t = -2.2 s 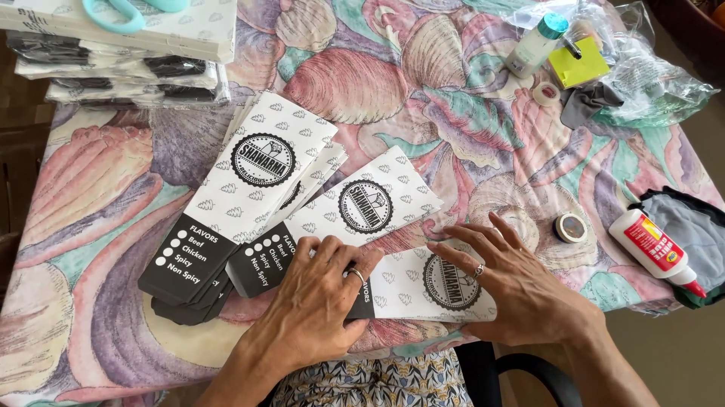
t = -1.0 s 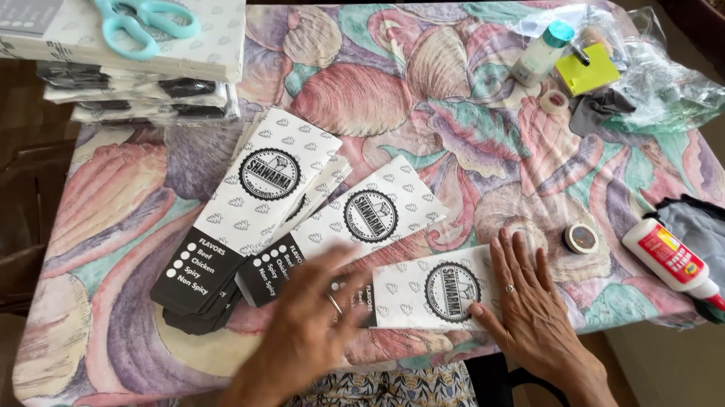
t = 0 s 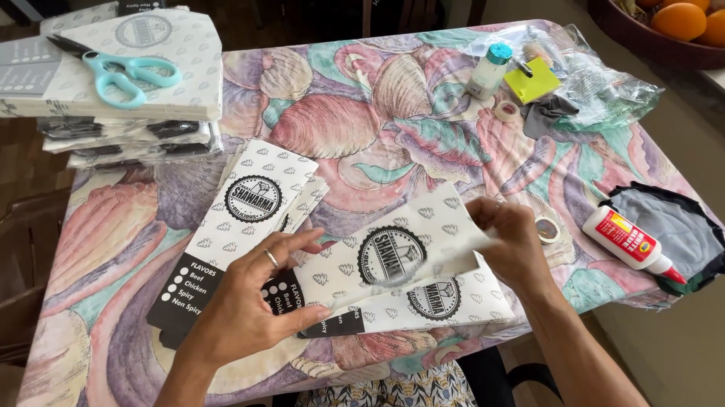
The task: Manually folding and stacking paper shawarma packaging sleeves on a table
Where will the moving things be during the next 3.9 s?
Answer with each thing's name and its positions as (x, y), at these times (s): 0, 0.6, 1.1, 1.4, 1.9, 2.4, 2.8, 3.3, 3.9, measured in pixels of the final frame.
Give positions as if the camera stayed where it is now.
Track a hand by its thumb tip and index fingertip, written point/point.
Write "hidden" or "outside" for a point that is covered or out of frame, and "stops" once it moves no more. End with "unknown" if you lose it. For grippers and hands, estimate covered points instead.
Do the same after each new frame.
black and white shawarma sleeve: (362, 266) (355, 272) (299, 222) (346, 217) (425, 288) (483, 258) (393, 285) (401, 293) (397, 291)
black and white shawarma sleeve: hidden (477, 253) (481, 190) (459, 191) (459, 191) (459, 191) (459, 191) (465, 180) (401, 188)
left hand: (327, 313)/(319, 230) (324, 316)/(322, 244) (281, 260)/(267, 257) (313, 281)/(277, 282) (367, 268)/(361, 263) (386, 331)/(360, 349) (395, 345)/(364, 309) (391, 348)/(383, 263) (370, 199)/(367, 194)
right hand: (453, 242)/(452, 231) (538, 244)/(541, 202) (568, 202)/(581, 181) (503, 227)/(520, 213) (428, 340)/(445, 360) (614, 325)/(595, 277) (405, 350)/(408, 317) (494, 202)/(485, 198) (439, 190)/(430, 196)

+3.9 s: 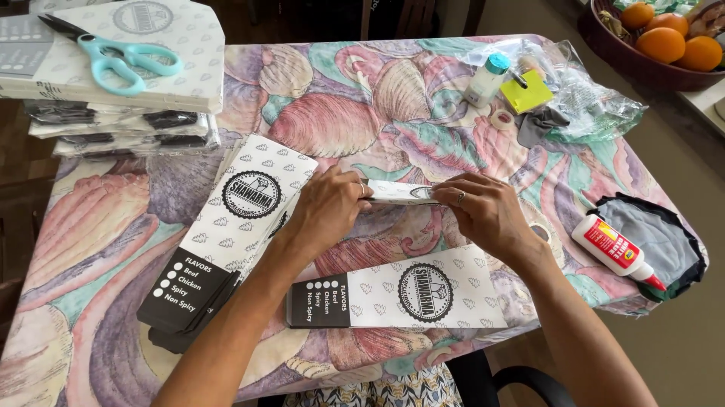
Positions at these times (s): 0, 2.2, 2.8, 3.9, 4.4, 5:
black and white shawarma sleeve: (406, 192) hidden (431, 261) (391, 279) (407, 283) (405, 277)
left hand: (370, 202)/(367, 198) (375, 328)/(365, 313) (331, 267)/(350, 218) (352, 301)/(328, 282) (359, 332)/(366, 263) (361, 319)/(363, 284)

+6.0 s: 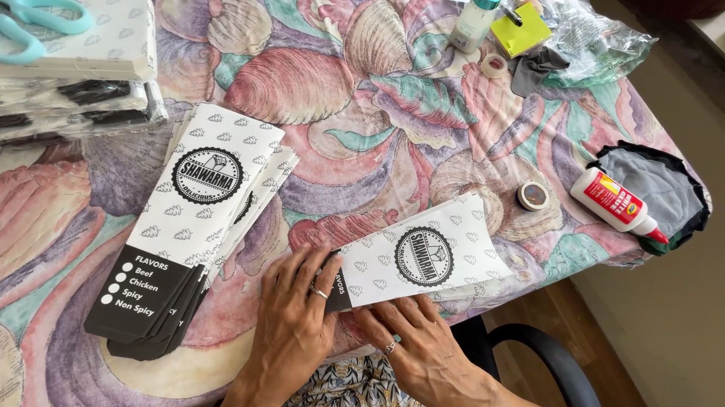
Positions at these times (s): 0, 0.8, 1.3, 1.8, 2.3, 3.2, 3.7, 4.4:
black and white shawarma sleeve: (397, 262) (400, 262) (399, 267) (415, 261) (388, 276) (369, 282) stops
bunch of nested shawarma sleeves: hidden hidden hidden hidden hidden (245, 228) (353, 295) (353, 313)
left hand: (328, 304)/(339, 256) (350, 323)/(346, 241) (342, 311)/(358, 232) (371, 292)/(362, 235) (335, 308)/(311, 249) (182, 256)/(187, 238) (349, 353)/(321, 261) (328, 361)/(326, 276)
right hand: (378, 338)/(359, 306) (457, 314)/(444, 230) (436, 307)/(409, 219) (375, 293)/(367, 237) (441, 294)/(457, 215) (475, 265)/(466, 183) (466, 236)/(460, 234) (463, 261)/(457, 239)

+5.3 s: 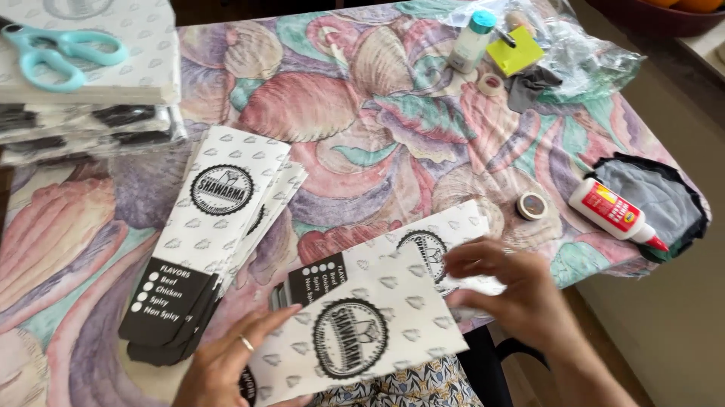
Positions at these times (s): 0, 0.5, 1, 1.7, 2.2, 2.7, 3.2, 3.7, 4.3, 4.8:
bunch of nested shawarma sleeves: (328, 345) (344, 350) (325, 353) (194, 330) (211, 323) stops
black and white shawarma sleeve: hidden hidden (469, 291) (450, 228) (427, 259) (405, 270) (408, 250) (402, 263) (387, 265) (397, 274)
left hand: (306, 399)/(289, 308) (323, 392)/(312, 309) (283, 387)/(277, 316) (200, 373)/(127, 312) (360, 293)/(371, 274) (368, 270)/(356, 266) (355, 259)/(354, 262) (352, 263)/(360, 262) (376, 326)/(352, 285) (372, 330)/(358, 266)
right hand: (455, 285)/(454, 270) (461, 285)/(482, 290) (445, 283)/(451, 288) (561, 225)/(559, 214) (544, 241)/(537, 226) (555, 216)/(571, 207) (420, 314)/(417, 294) unknown

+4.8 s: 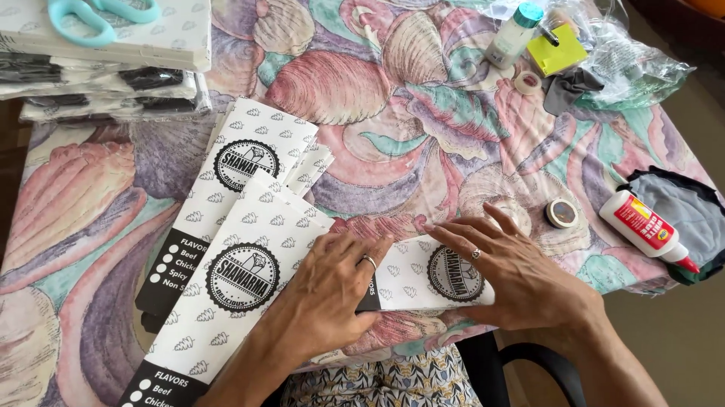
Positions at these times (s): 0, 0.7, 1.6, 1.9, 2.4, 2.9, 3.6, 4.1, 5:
bunch of nested shawarma sleeves: (224, 303) (224, 303) (302, 315) (357, 325) (233, 261) (208, 265) stops
black and white shawarma sleeve: (421, 274) (406, 275) (439, 290) (439, 290) (439, 290) (439, 290) hidden hidden hidden
black and white shawarma sleeve: hidden hidden hidden (493, 266) (477, 206) (470, 251) (435, 272) (441, 308) (430, 311)
left hand: (383, 326)/(374, 259) (396, 311)/(389, 251) (236, 394)/(229, 302) (305, 370)/(312, 294) (216, 312)/(194, 245) (407, 303)/(412, 251) (409, 287)/(394, 273) (382, 232)/(381, 223) (439, 394)/(357, 318)
right hand: (446, 327)/(428, 228) (477, 287)/(490, 220) (488, 249)/(467, 211) (482, 263)/(508, 276) (599, 224)/(601, 208) (589, 249)/(588, 234) (483, 286)/(497, 270) (525, 386)/(530, 376) (524, 316)/(507, 271)

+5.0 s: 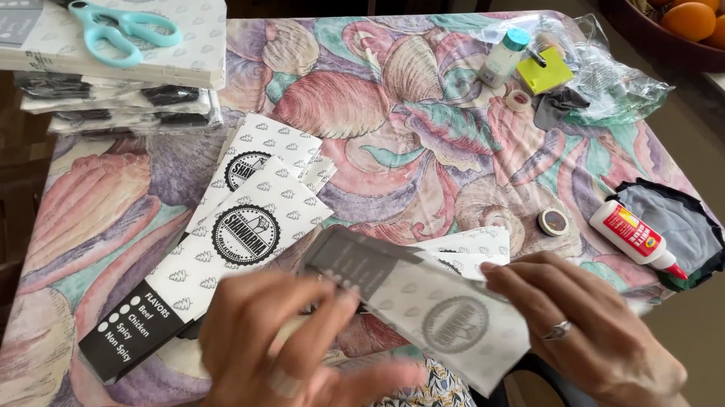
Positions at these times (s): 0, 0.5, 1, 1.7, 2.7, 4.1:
bunch of nested shawarma sleeves: (215, 262) (215, 262) (215, 262) (215, 262) (215, 262) (340, 324)
black and white shawarma sleeve: (419, 303) (443, 290) (513, 258) (406, 271) (408, 286) (468, 243)
left hand: (424, 370)/(351, 300) (373, 289)/(379, 260) (358, 313)/(351, 276) (352, 324)/(368, 246) (387, 307)/(387, 251) (337, 368)/(329, 268)
right hand: (504, 307)/(487, 264) (550, 239)/(540, 244) (571, 222)/(573, 195) (447, 347)/(404, 233) (471, 301)/(470, 240) (455, 281)/(447, 263)

